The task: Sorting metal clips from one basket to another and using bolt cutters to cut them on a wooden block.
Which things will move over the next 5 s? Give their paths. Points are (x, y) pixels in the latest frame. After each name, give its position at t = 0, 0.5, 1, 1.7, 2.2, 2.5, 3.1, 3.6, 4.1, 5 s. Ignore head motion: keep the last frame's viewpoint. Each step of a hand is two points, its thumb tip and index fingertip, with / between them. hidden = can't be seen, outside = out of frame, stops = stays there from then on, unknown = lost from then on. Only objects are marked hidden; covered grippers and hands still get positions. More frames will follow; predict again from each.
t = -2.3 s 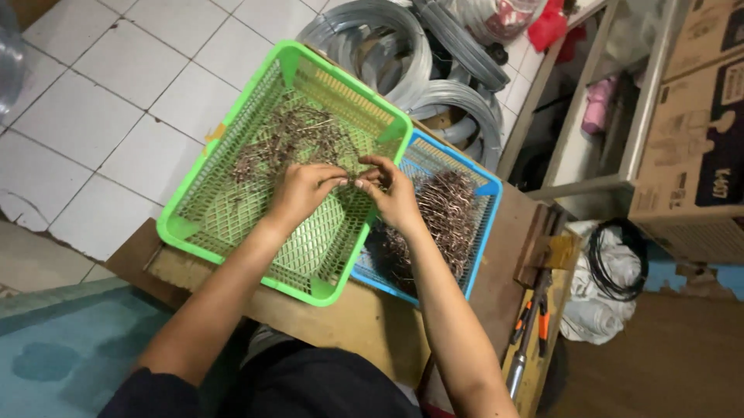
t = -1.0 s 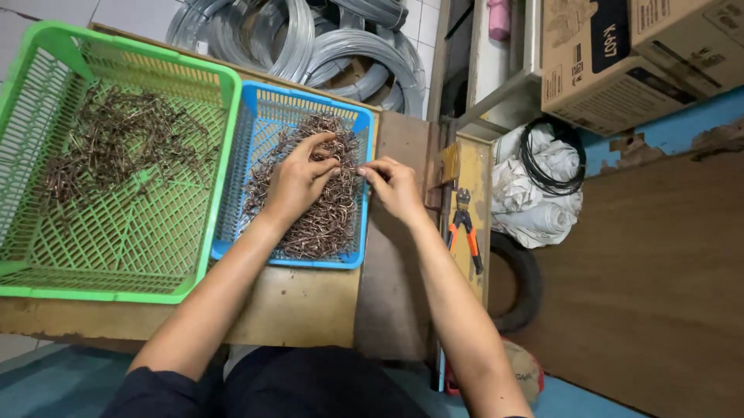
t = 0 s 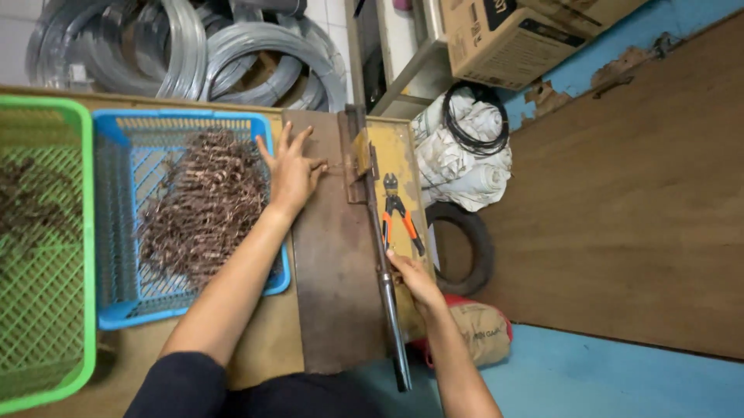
long metal press lever: (380, 250) (396, 243) (396, 242) (386, 249) (381, 250) (380, 252) (376, 250) (368, 239) (370, 240) (378, 246)
copper wire clip: (335, 168) (336, 163) (341, 174) (357, 173) stops
left hand: (324, 168)/(324, 163) (325, 165)/(325, 160) (330, 173)/(329, 170) (353, 174)/(350, 170) (354, 172)/(354, 167) (354, 171)/(352, 157) (354, 172)/(354, 170) (349, 170)/(349, 169) (352, 167)/(355, 170) (352, 165)/(353, 163)
right hand: (381, 249)/(378, 261) (395, 249)/(396, 257) (395, 248)/(397, 255) (386, 257)/(388, 263) (383, 253)/(367, 261) (384, 232)/(354, 272) (376, 229)/(360, 277) (366, 224)/(355, 267) (372, 230)/(355, 277) (374, 253)/(387, 255)

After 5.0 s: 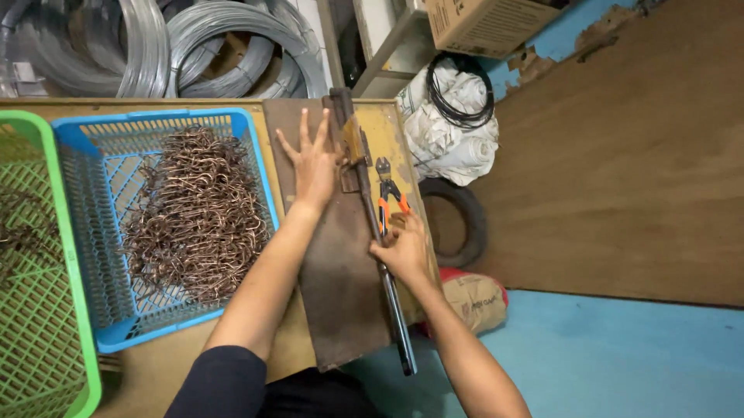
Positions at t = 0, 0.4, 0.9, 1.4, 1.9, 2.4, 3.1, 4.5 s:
long metal press lever: (377, 237) (389, 243) (395, 236) (370, 246) (365, 233) stops
copper wire clip: (346, 161) (351, 166) (351, 215) (262, 281) (158, 298) hidden hidden hidden
left hand: (343, 156)/(344, 154) (347, 171)/(345, 163) (348, 217)/(343, 213) (260, 283)/(259, 277) (141, 316)/(139, 311) outside outside outside
right hand: (374, 244)/(387, 245) (382, 240)/(394, 240) (388, 236)/(399, 236) (362, 243)/(379, 228) (171, 284)/(177, 273) (9, 284)/(10, 274) outside outside

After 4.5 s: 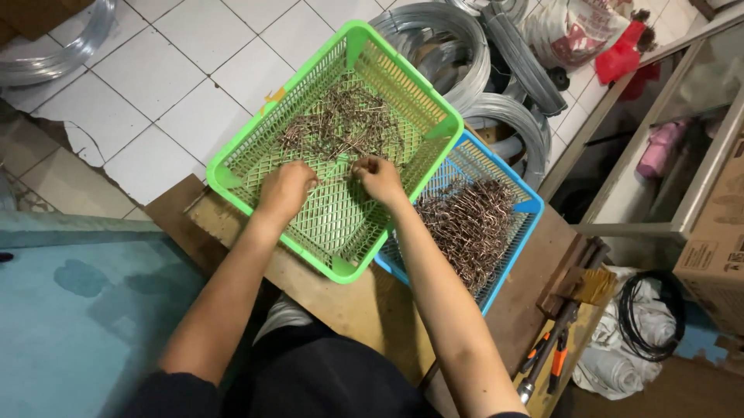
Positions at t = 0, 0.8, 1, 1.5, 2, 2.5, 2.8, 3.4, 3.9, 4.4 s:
copper wire clip: hidden hidden hidden hidden hidden (340, 161) (347, 194) (430, 194) (520, 249) (561, 293)
left hand: (315, 188)/(315, 191) (318, 174)/(325, 169) (319, 175)/(324, 172) (317, 174)/(323, 172) (316, 180)/(320, 183) (316, 169)/(322, 164) (309, 166)/(314, 158) (406, 192)/(415, 186) (509, 241)/(513, 241) (546, 284)/(549, 282)
right hand: (350, 172)/(349, 170) (352, 158)/(352, 149) (340, 167)/(342, 159) (339, 160)/(337, 153) (362, 162)/(364, 163) (364, 159)/(368, 141) (351, 204)/(346, 201) (449, 190)/(442, 203) (528, 259)/(530, 251) (579, 330)/(577, 327)

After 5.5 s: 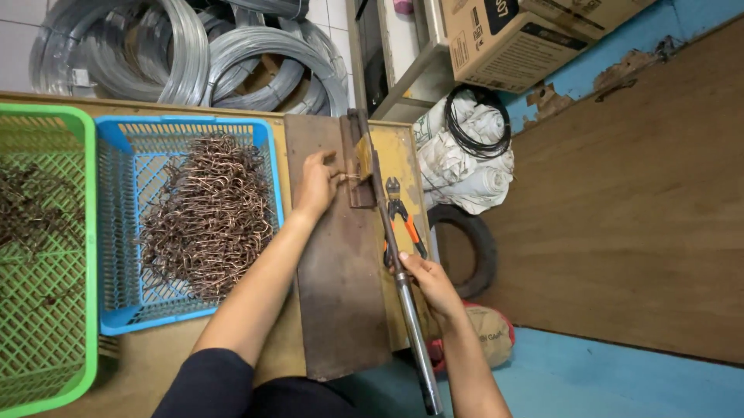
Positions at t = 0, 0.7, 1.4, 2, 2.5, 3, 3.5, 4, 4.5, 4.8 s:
long metal press lever: (395, 255) (386, 257) (384, 256) (380, 256) (381, 255) (382, 253) (382, 256) (382, 254) (392, 255) (408, 248)
copper wire clip: (353, 176) (359, 179) (363, 178) (364, 179) (360, 178) (360, 177) (359, 179) (360, 178) (360, 186) (363, 209)
left hand: (344, 177)/(345, 175) (354, 181)/(354, 178) (353, 180)/(353, 169) (357, 179)/(353, 164) (359, 173)/(357, 169) (361, 173)/(358, 171) (355, 172)/(356, 167) (361, 175)/(356, 170) (358, 189)/(359, 182) (354, 212)/(353, 208)
right hand: (399, 251)/(396, 269) (387, 255)/(386, 269) (391, 243)/(361, 278) (385, 234)/(376, 277) (382, 241)/(370, 281) (380, 244)/(371, 279) (380, 246)/(371, 282) (383, 245)/(371, 283) (397, 237)/(382, 262) (432, 222)/(392, 248)

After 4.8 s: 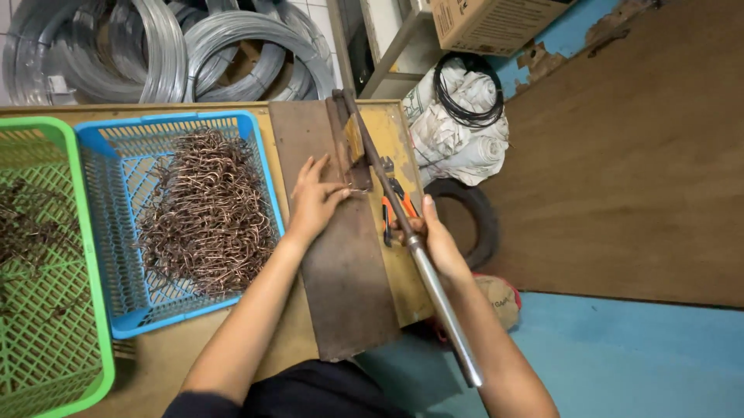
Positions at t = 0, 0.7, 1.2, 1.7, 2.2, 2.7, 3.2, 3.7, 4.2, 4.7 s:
long metal press lever: (406, 225) (375, 252) (367, 241) (367, 241) (367, 241) (367, 241) (367, 241) (375, 242) (384, 238) (392, 236)
copper wire clip: (357, 190) (256, 280) (225, 278) (224, 242) hidden hidden hidden hidden hidden hidden
copper wire clip: hidden hidden hidden hidden hidden (51, 300) (100, 254) (312, 193) (333, 165) (333, 160)
left hand: (349, 194)/(347, 190) (245, 284)/(244, 278) (213, 278)/(211, 278) (198, 246)/(192, 237) (41, 340)/(32, 328) (56, 320)/(46, 315) (79, 273)/(78, 265) (296, 199)/(295, 196) (319, 168)/(317, 165) (321, 164)/(317, 160)
right hand: (427, 196)/(390, 226) (368, 249)/(379, 237) (234, 273)/(241, 266) (244, 237)/(256, 233) (50, 321)/(51, 311) (68, 294)/(74, 298) (121, 240)/(129, 247) (377, 244)/(383, 247) (395, 230)/(384, 249) (411, 222)/(394, 245)

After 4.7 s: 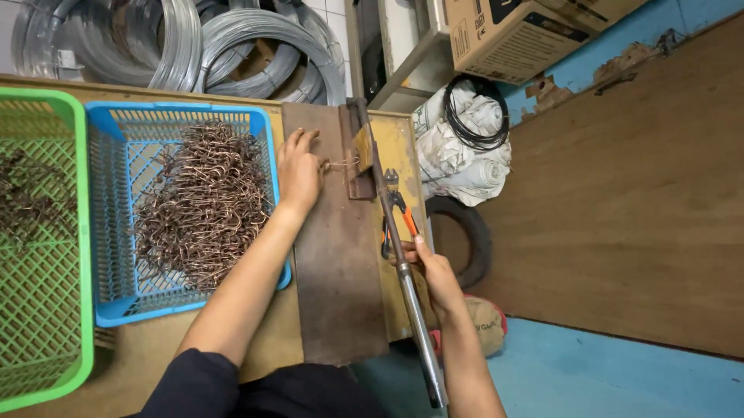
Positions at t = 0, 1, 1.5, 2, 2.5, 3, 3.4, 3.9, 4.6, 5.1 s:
long metal press lever: (396, 245) (391, 248) (380, 251) (382, 251) (379, 247) (378, 245) (378, 241) (378, 245) (398, 241) (390, 249)
copper wire clip: (342, 164) (357, 170) (359, 171) (360, 168) (359, 168) (359, 169) (360, 168) (358, 168) (362, 173) (338, 199)
left hand: (330, 167)/(326, 162) (358, 169)/(347, 148) (355, 172)/(354, 171) (357, 170)/(358, 167) (356, 166)/(358, 169) (353, 169)/(358, 176) (356, 161)/(361, 166) (354, 163)/(355, 153) (359, 173)/(358, 172) (330, 199)/(328, 194)
right hand: (416, 234)/(396, 254) (407, 240)/(392, 260) (383, 250)/(368, 268) (388, 231)/(357, 271) (384, 232)/(361, 277) (383, 228)/(364, 274) (383, 231)/(366, 270) (382, 231)/(366, 263) (426, 219)/(389, 255) (407, 224)/(384, 255)

